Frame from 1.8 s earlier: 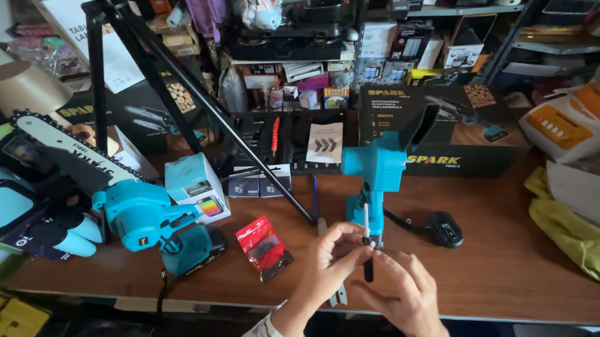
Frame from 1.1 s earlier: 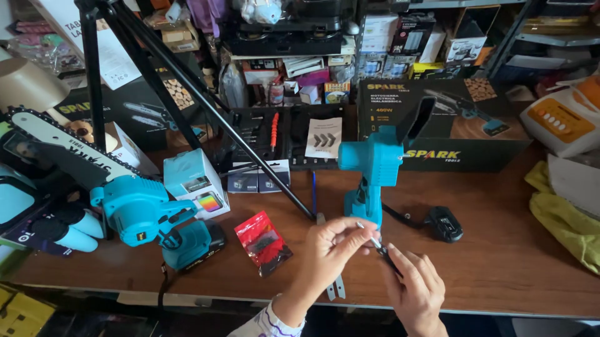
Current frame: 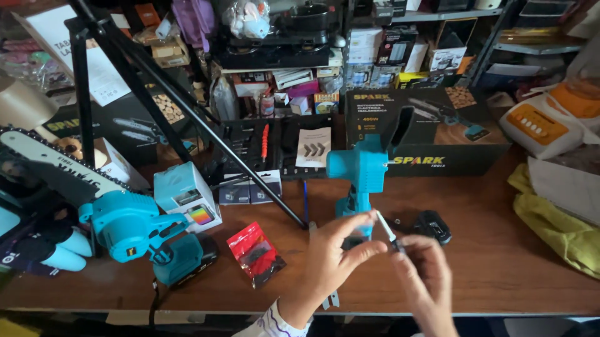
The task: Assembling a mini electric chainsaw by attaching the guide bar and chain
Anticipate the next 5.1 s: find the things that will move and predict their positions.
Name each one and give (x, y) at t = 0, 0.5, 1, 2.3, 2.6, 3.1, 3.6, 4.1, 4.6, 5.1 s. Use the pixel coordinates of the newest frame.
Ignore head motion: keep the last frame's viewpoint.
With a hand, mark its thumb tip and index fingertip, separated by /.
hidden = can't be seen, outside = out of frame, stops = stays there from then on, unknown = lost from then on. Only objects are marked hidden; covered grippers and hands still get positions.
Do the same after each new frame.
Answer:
black-handled screwdriver: (397, 245) (427, 166) (409, 161) (400, 163) (392, 161) (391, 163) (405, 168) (404, 170) (395, 164) (395, 167)
teal mini chainsaw body without bar: (363, 183) (357, 186) (350, 181) (355, 180) (359, 181) stops
left hand: (384, 250)/(375, 215) (379, 187)/(367, 145) (375, 182)/(359, 143) (378, 183)/(363, 144) (381, 187)/(366, 146) (382, 188)/(368, 148) (381, 189)/(367, 147) (380, 190)/(367, 146) (370, 199)/(369, 152) (366, 200)/(372, 154)
right hand: (399, 256)/(401, 244) (432, 181)/(423, 162) (430, 173)/(407, 155) (413, 161)/(431, 174) (378, 179)/(424, 168) (380, 184)/(421, 175) (408, 183)/(429, 176) (390, 186)/(434, 176) (411, 162)/(413, 165) (400, 168)/(431, 168)

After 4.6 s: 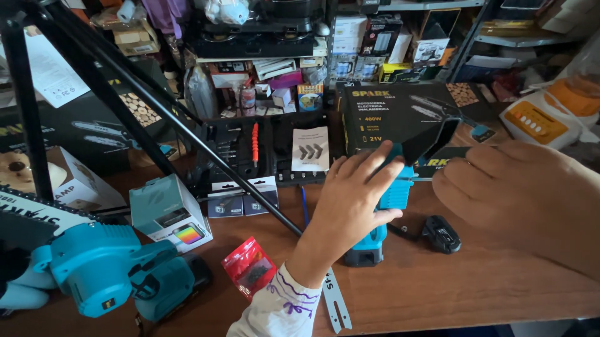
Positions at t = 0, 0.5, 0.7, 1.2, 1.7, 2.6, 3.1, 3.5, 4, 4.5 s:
black-handled screwdriver: (434, 180) (431, 181) (435, 185) (432, 191) (434, 198) (425, 195) (421, 193) (430, 191) stops
left hand: (395, 216)/(400, 165) (391, 216)/(403, 167) (381, 216)/(403, 176) (385, 220)/(405, 182) (384, 224)/(402, 185) (384, 221)/(400, 183) stops
right hand: (455, 178)/(457, 181) (438, 183)/(476, 184) (448, 200)/(478, 197) (440, 201)/(472, 209) (423, 217)/(471, 209) (465, 198)/(465, 215) (428, 204)/(460, 199) (450, 193)/(467, 209) (437, 212)/(470, 215) (456, 202)/(471, 209)

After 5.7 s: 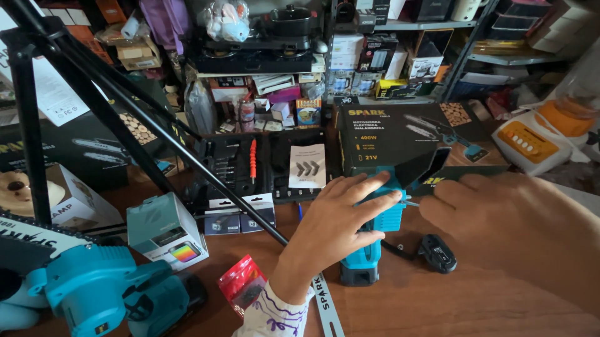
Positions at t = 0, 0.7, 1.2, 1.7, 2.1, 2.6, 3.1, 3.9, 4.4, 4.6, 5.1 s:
right hand: (427, 219)/(465, 226) (445, 214)/(460, 226) (410, 230)/(464, 224) (457, 204)/(466, 225) (422, 224)/(461, 222) (461, 210)/(462, 224) (456, 201)/(466, 224) (457, 203)/(465, 227) (417, 224)/(471, 229) (417, 217)/(475, 220) (404, 228)/(472, 216)

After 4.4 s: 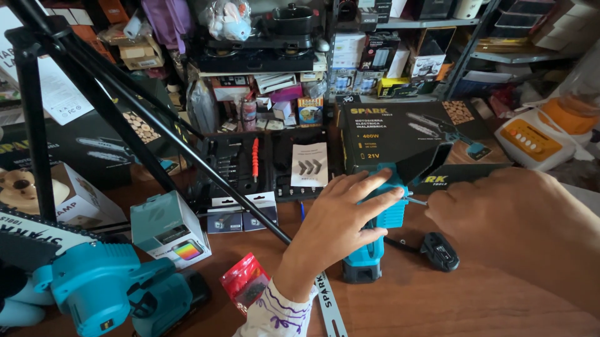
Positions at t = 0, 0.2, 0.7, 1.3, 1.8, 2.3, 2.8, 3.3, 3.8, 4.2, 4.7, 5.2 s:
right hand: (419, 223)/(473, 228) (419, 216)/(477, 220) (405, 227)/(474, 215) (418, 222)/(467, 221) (425, 213)/(467, 216) (448, 204)/(474, 229) (440, 211)/(467, 220) (451, 203)/(468, 222) (420, 219)/(481, 228) (460, 210)/(463, 223) (449, 199)/(463, 223) (441, 200)/(466, 214)

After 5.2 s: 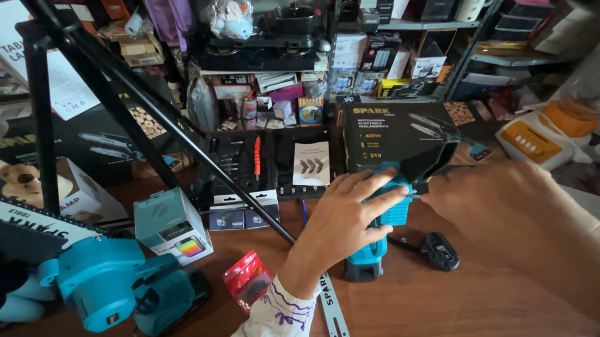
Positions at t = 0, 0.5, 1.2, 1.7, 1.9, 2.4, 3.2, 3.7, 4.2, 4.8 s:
black-handled screwdriver: (424, 198) (435, 199) (501, 190) (474, 204) (470, 202) (470, 199) (467, 195) (469, 199) (476, 195) (473, 196)
right hand: (444, 201)/(469, 215) (460, 214)/(470, 213) (516, 200)/(521, 182) (484, 204)/(493, 201) (476, 199)/(484, 200) (464, 205)/(477, 183) (457, 203)/(469, 187) (458, 206)/(468, 191) (470, 197)/(479, 187) (465, 197)/(476, 190)

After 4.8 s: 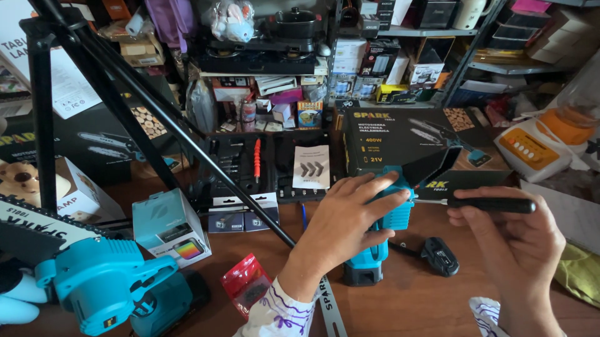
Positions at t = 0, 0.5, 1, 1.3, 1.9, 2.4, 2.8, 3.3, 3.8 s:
black-handled screwdriver: (474, 203) (472, 207) (475, 215) (476, 219) (458, 248) (416, 243) (394, 216) (385, 217) (385, 224)
left hand: (390, 230)/(405, 193) (389, 232)/(406, 193) (396, 229)/(406, 194) (395, 228)/(406, 194) (413, 236)/(409, 223) (388, 212)/(386, 204) (353, 196)/(351, 183) (360, 197)/(359, 193) (364, 201)/(361, 195)
right hand: (467, 205)/(477, 198) (456, 210)/(468, 197) (463, 220)/(473, 215) (457, 226)/(472, 222) (447, 254)/(465, 248) (418, 252)/(424, 239) (390, 229)/(403, 220) (388, 226)/(395, 217) (392, 233)/(389, 220)

